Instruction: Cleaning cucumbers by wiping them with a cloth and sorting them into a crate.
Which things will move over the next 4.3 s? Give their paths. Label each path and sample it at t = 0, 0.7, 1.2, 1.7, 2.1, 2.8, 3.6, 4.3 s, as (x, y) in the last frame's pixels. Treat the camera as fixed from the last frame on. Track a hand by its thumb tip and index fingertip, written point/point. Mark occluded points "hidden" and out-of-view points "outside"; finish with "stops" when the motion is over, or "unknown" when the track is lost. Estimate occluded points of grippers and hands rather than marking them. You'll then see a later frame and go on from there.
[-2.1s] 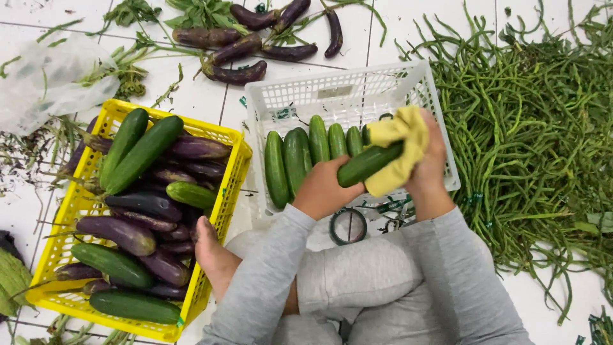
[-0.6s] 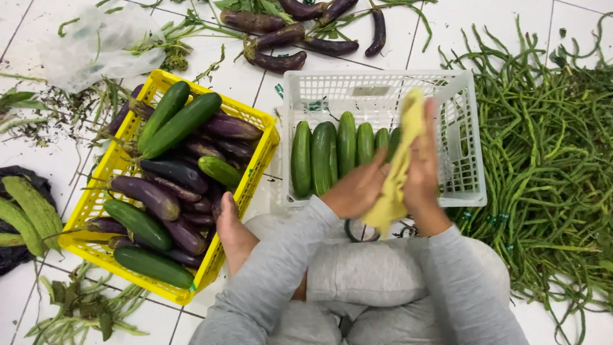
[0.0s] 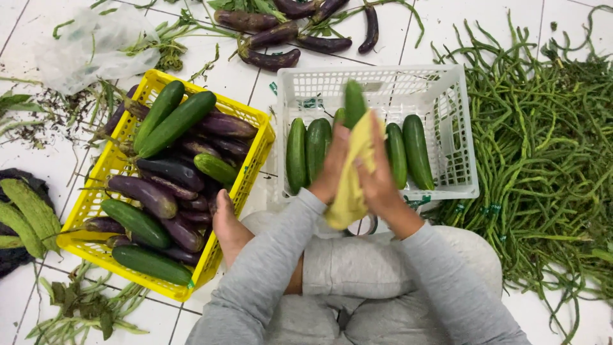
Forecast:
yellow cloth: (352, 174) (339, 176) (354, 174) (414, 159) (404, 164) (394, 147) (392, 148) (386, 149)
dark green cucumber: (355, 117) (331, 111) (355, 111) (377, 189) (385, 170) (382, 145) (366, 152) (358, 155)
left hand: (341, 132)/(352, 120) (326, 118)/(324, 106) (335, 128)/(348, 110) (392, 166)/(388, 175) (392, 192)/(380, 160) (372, 146)/(374, 136) (456, 239)/(462, 214) (414, 209)/(414, 191)
right hand: (362, 152)/(380, 113) (350, 162)/(351, 123) (370, 157)/(377, 118) (452, 122)/(427, 122) (424, 114)/(422, 121) (411, 114)/(431, 109) (417, 107)/(421, 116) (401, 116)/(404, 116)

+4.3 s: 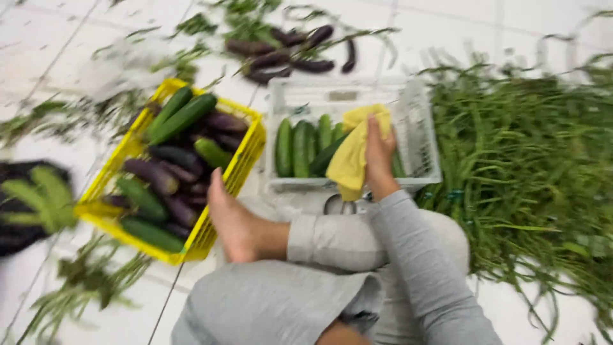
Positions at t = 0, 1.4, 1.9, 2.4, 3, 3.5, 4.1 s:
yellow cloth: (356, 149) (366, 149) (372, 160) (379, 162) (364, 153) (369, 159) (352, 160)
dark green cucumber: (333, 153) (341, 155) (351, 177) (357, 168) (346, 156) (343, 161) (325, 139)
left hand: (357, 166)/(360, 155) (241, 251)/(222, 270) (317, 206)/(307, 210) (339, 154)/(340, 157) (337, 160)/(347, 156) (335, 162)/(339, 158) (322, 145)/(312, 124)
right hand: (364, 118)/(372, 123) (382, 114)/(386, 116) (392, 127)/(393, 125) (402, 127)/(392, 130) (379, 129)/(382, 122) (384, 128)/(381, 137) (368, 129)/(366, 139)

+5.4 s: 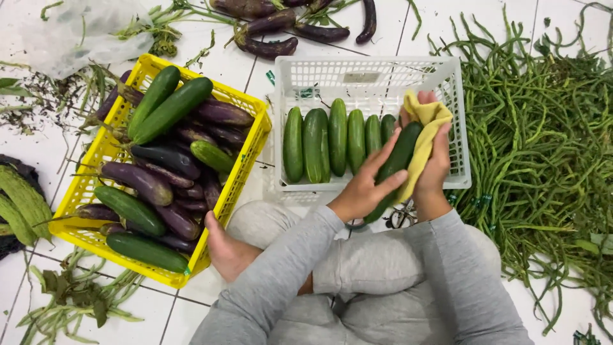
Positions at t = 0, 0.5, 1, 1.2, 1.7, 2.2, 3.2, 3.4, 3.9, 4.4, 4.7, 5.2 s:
yellow cloth: (424, 136) (398, 123) (433, 144) (422, 134) (427, 132) (420, 153) (379, 122) (430, 115) (440, 119) (425, 141) (373, 129) (369, 124)
dark green cucumber: (395, 168) (371, 145) (410, 170) (398, 154) (405, 156) (399, 168) (391, 155) (390, 152) (390, 158) (390, 154) (361, 110) (360, 105)
left hand: (404, 173)/(399, 131) (387, 154)/(365, 125) (405, 205)/(395, 175) (387, 184)/(378, 157) (385, 185)/(382, 168) (396, 199)/(384, 174) (379, 173)/(368, 164) (384, 178)/(382, 145) (386, 182)/(391, 144) (395, 167)/(393, 157) (372, 143)/(362, 131) (381, 153)/(358, 146)
right hand: (453, 117)/(425, 98) (386, 139)/(396, 116) (462, 131)/(434, 128) (413, 122)/(419, 110) (446, 133)/(435, 114) (446, 130)/(431, 132) (369, 144)/(364, 115) (420, 112)/(446, 74) (447, 126)/(463, 96) (456, 128)/(425, 133) (370, 138)/(375, 118) (359, 129)/(376, 111)

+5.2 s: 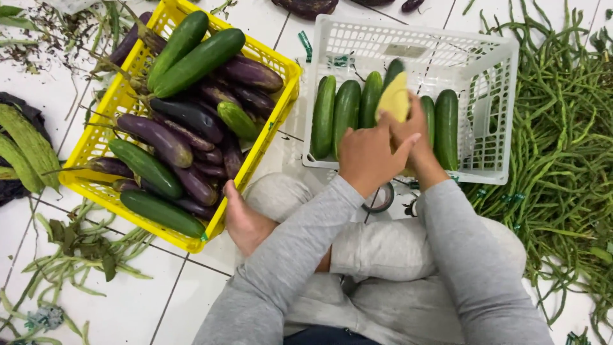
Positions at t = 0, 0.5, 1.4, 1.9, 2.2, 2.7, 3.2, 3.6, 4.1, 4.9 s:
yellow cloth: (394, 103) (399, 102) (384, 115) (385, 115) (373, 113) (366, 119) (398, 136) (416, 120) (419, 117) (442, 111)
dark green cucumber: (391, 81) (358, 108) stops
light green cucumber: (237, 120) (237, 120) (237, 120) (237, 120) (237, 120) (233, 94) (401, 88) (405, 99) (405, 107) (411, 126)
left hand: (414, 137)/(385, 126) (410, 126)/(400, 126) (322, 149)/(319, 141) (279, 152)/(261, 134) (267, 119)/(215, 88) (246, 92)/(223, 69) (424, 91)/(388, 51) (420, 122)/(395, 81) (417, 120)/(402, 97) (398, 154)/(397, 123)
right hand: (383, 108)/(402, 90) (410, 107)/(394, 103) (381, 107)/(380, 102) (378, 104)/(380, 101) (367, 107)/(371, 106) (364, 106)/(363, 108) (425, 95)/(396, 94) (431, 101)/(412, 85) (416, 105)/(429, 73) (437, 84)/(446, 80)

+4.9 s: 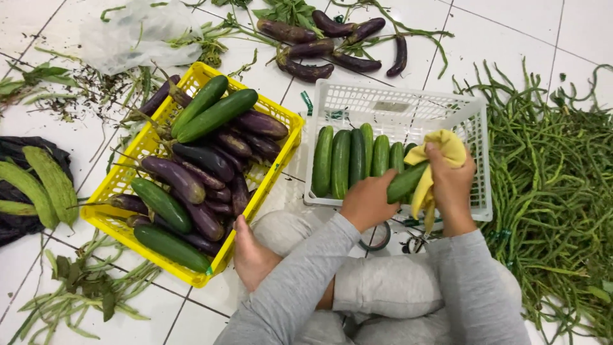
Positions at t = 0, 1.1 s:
yellow cloth: (436, 168) (523, 155)
light green cucumber: (409, 181) (430, 170)
left hand: (399, 206)/(396, 178) (413, 201)/(410, 173)
right hand: (429, 145)/(436, 142) (541, 159)/(567, 152)

